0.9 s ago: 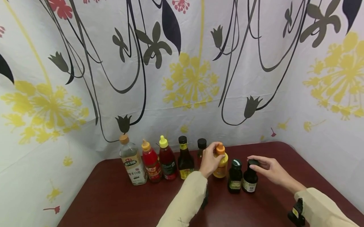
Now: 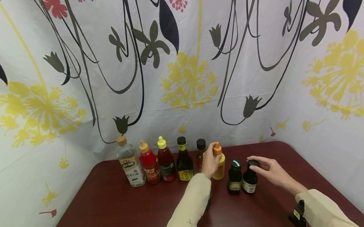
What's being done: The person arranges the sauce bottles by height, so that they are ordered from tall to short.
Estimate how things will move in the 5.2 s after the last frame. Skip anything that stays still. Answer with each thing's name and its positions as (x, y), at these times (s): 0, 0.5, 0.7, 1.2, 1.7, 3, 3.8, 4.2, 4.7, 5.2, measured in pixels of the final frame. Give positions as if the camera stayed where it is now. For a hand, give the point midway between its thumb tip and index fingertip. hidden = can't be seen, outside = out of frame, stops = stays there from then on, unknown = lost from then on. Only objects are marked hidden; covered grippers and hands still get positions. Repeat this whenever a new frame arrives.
small dark bottle with green cap: (234, 177) (234, 177) (234, 177) (234, 177) (235, 177) (235, 160) stops
right hand: (252, 163) (252, 162) (249, 157) (235, 160) (233, 165) (236, 147) (235, 146) (241, 141) (251, 158) (250, 164)

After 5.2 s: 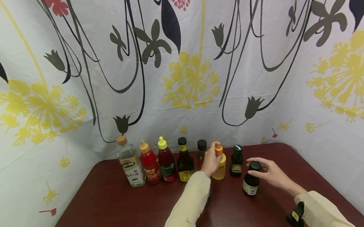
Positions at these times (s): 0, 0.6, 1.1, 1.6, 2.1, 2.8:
short dark bottle with black cap and white label: (251, 179) (253, 176) (256, 164) (254, 162) stops
right hand: (251, 166) (253, 161) (255, 151) (254, 149) (252, 148) unknown

